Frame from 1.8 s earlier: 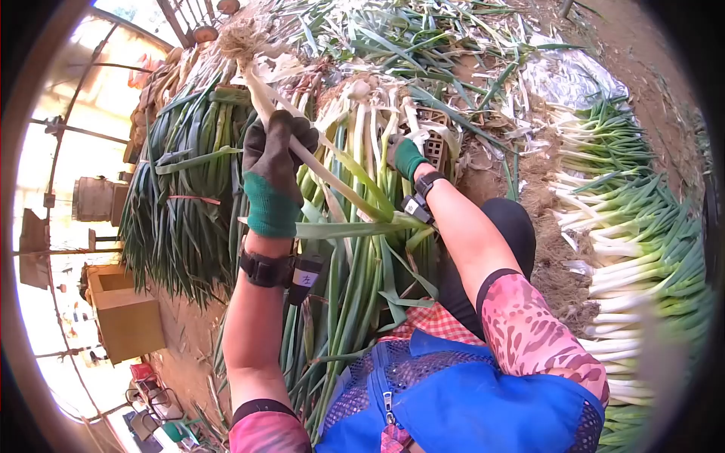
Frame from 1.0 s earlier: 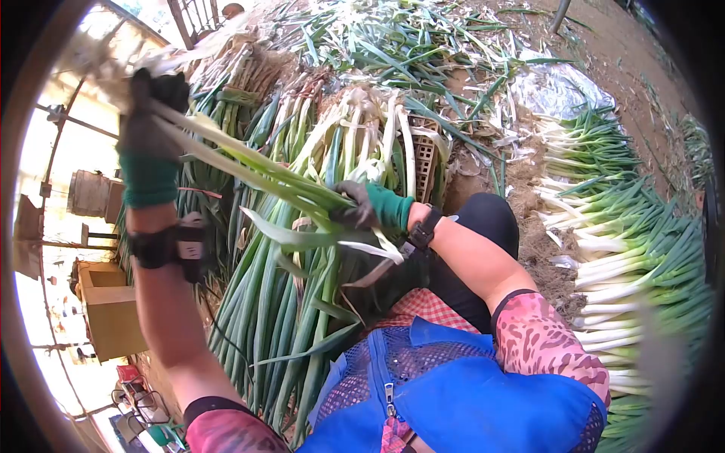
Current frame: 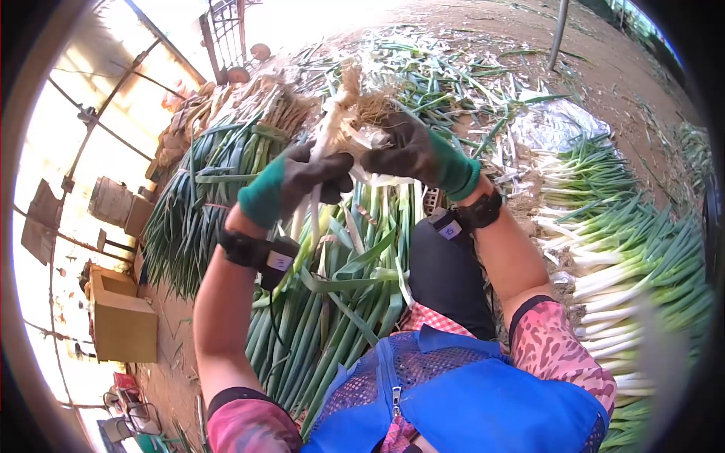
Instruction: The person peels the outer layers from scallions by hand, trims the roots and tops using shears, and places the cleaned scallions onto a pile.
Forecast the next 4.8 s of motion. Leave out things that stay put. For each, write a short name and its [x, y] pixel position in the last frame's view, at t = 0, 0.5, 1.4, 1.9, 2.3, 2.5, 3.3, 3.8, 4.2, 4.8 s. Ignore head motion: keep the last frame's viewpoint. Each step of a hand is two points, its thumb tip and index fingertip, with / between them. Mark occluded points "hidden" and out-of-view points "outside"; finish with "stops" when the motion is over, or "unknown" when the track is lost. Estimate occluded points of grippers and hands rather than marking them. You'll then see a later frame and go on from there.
small bunch of scallions: [312, 215] [298, 231] [326, 235] [311, 234] [317, 224] [325, 217] [311, 230] [315, 235] [330, 229] [303, 214]
left hand: [342, 159]/[344, 160] [335, 216]/[339, 224] [357, 221]/[363, 216] [339, 211]/[346, 216] [347, 204]/[351, 203] [356, 200]/[359, 199] [341, 211]/[345, 210] [348, 221]/[348, 213] [357, 216]/[356, 196] [322, 209]/[322, 207]
right hand: [372, 163]/[356, 116] [490, 84]/[480, 78] [389, 181]/[379, 180] [444, 150]/[437, 143] [418, 180]/[406, 172] [442, 151]/[425, 146] [446, 153]/[450, 142] [418, 166]/[419, 158] [409, 173]/[395, 170] [505, 236]/[509, 228]

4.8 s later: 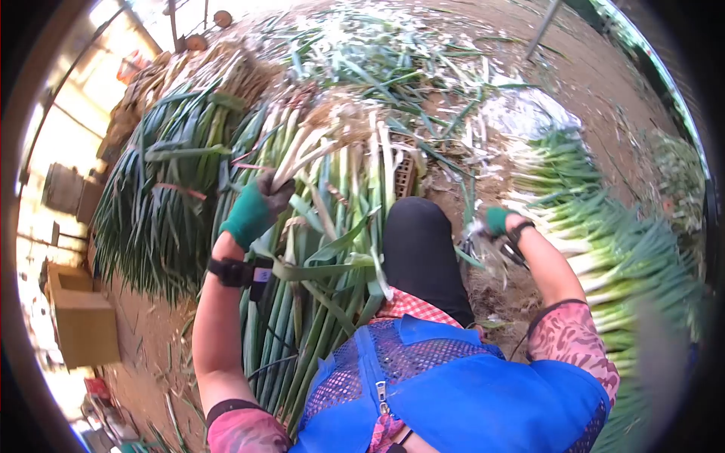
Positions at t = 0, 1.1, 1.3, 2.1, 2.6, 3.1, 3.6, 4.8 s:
small bunch of scallions: [270, 195] [426, 122] [553, 97] hidden hidden hidden hidden hidden
large bunch of thick scallions: hidden hidden hidden hidden [316, 205] [328, 239] [266, 212] [423, 176]
left hand: [292, 189]/[292, 187] [418, 138]/[434, 117] [434, 134]/[445, 100] [371, 233]/[356, 213] [329, 243]/[327, 230] [329, 249]/[327, 257] [279, 226]/[271, 224] [363, 198]/[349, 195]
right hand: [481, 220]/[484, 212] [449, 183]/[437, 171] [546, 119]/[537, 114] [482, 235]/[479, 240] [463, 309]/[465, 307] [439, 276]/[445, 280] [441, 262]/[442, 263] [410, 139]/[416, 150]

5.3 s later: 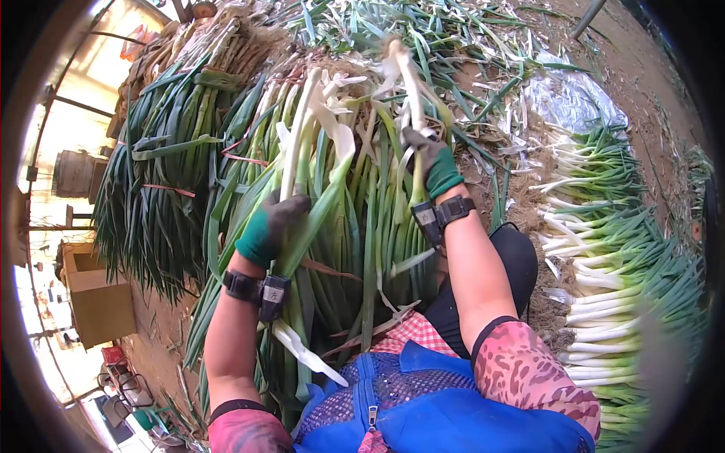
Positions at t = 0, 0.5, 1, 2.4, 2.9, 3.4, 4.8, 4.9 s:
large bunch of thick scallions: [417, 181] [398, 186] [387, 169] [390, 277] [318, 285] [289, 280] [323, 248] [327, 242]
left hand: [302, 215]/[310, 207] [328, 201]/[329, 193] [365, 187]/[363, 184] [267, 343]/[298, 317] [302, 275]/[326, 243] [313, 296]/[305, 204] [304, 267]/[319, 252] [307, 292]/[325, 266]
right hand: [410, 141]/[414, 140] [380, 164]/[397, 163] [380, 141]/[366, 146] [459, 55]/[413, 54] [332, 147]/[304, 105] [322, 82]/[320, 3] [395, 210]/[386, 196] [400, 193]/[385, 183]

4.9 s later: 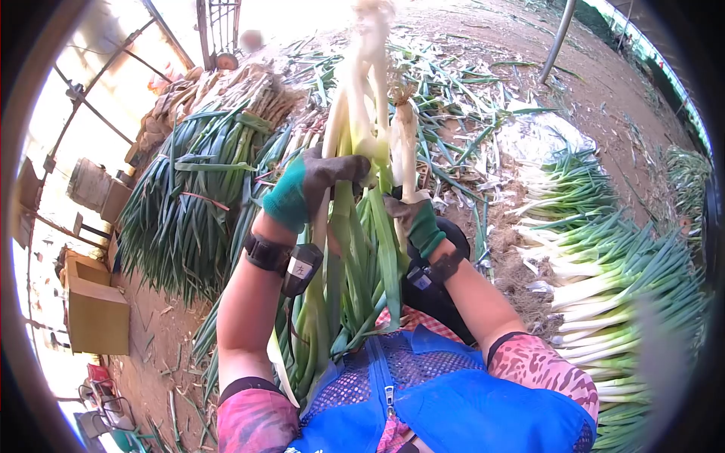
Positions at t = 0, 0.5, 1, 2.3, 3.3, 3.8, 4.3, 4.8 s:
large bunch of thick scallions: [353, 204] [353, 212] [351, 225] [346, 202] [379, 184] [374, 185] [373, 194] [402, 197]
left hand: [355, 186]/[365, 172] [344, 167]/[354, 159] [313, 152]/[323, 149] [337, 152]/[354, 124] [372, 142]/[382, 114] [378, 162]/[394, 144] [386, 194]/[403, 178] [428, 217]/[443, 199]
right hand: [396, 190]/[386, 187] [385, 213]/[378, 200] [427, 184]/[411, 188] [361, 193]/[346, 184] [438, 128]/[402, 110] [409, 74]/[391, 72] [467, 13]/[395, 26] [522, 1]/[505, 2]

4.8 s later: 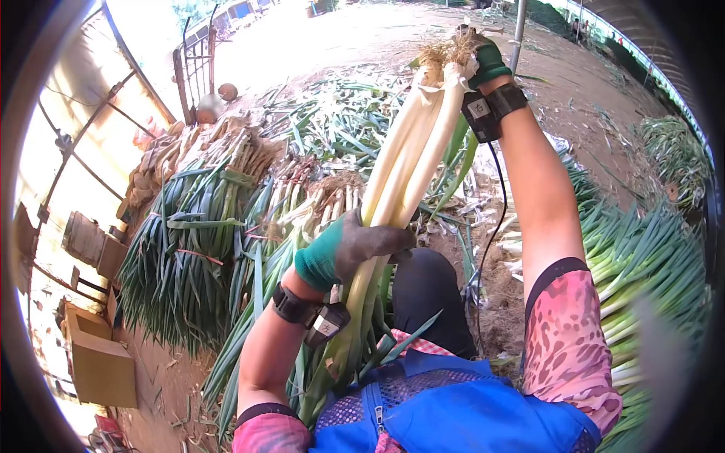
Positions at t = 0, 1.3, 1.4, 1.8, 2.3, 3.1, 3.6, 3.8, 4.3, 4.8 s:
large bunch of thick scallions: [374, 238] [351, 239] [352, 239] [372, 248] [370, 253] [210, 258] hidden hidden [128, 428] [245, 354]
left hand: [396, 253]/[407, 236] [372, 218]/[361, 209] [376, 221]/[363, 210] [394, 233]/[381, 213] [396, 239]/[383, 221] [143, 174]/[156, 153] unknown
right hand: [464, 27]/[448, 31] [377, 91]/[383, 74] [367, 128]/[375, 104] [428, 83]/[430, 82] [405, 125]/[407, 104] [342, 346]/[321, 321] [356, 293]/[355, 284] [354, 292]/[352, 283] [306, 338]/[281, 320] [355, 383]/[331, 355]

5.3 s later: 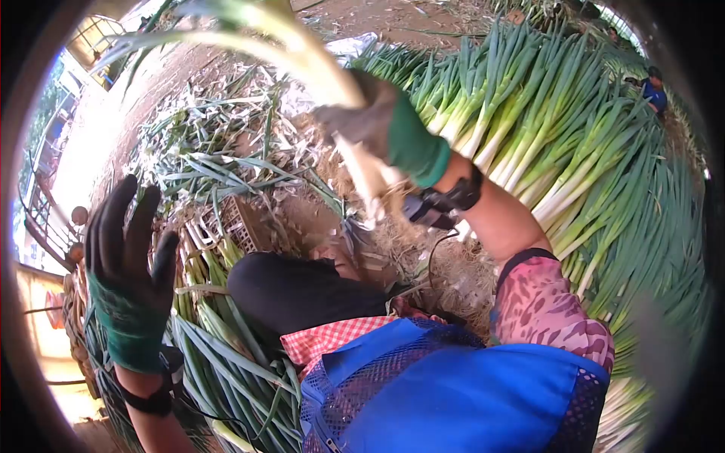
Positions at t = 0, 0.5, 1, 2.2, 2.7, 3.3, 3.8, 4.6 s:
large bunch of thick scallions: [306, 57] [500, 134] [502, 124] [491, 126] [467, 131] stops
metal shears: [349, 238] [349, 238] [349, 238] [349, 238] [349, 238] [349, 238] [349, 238] [296, 211]
left hand: [154, 236]/[145, 188] [217, 330]/[207, 310] [235, 338]/[227, 327] [234, 333]/[228, 324] [252, 320]/[249, 312] [257, 322]/[247, 316] [239, 315]/[237, 311] [216, 307]/[216, 297]
right hand: [323, 123]/[321, 106] [489, 130]/[482, 131] [495, 122]/[486, 118] [492, 137]/[503, 142] [391, 252]/[395, 241] [368, 290]/[371, 288] [372, 289]/[370, 292] [285, 244]/[281, 249]

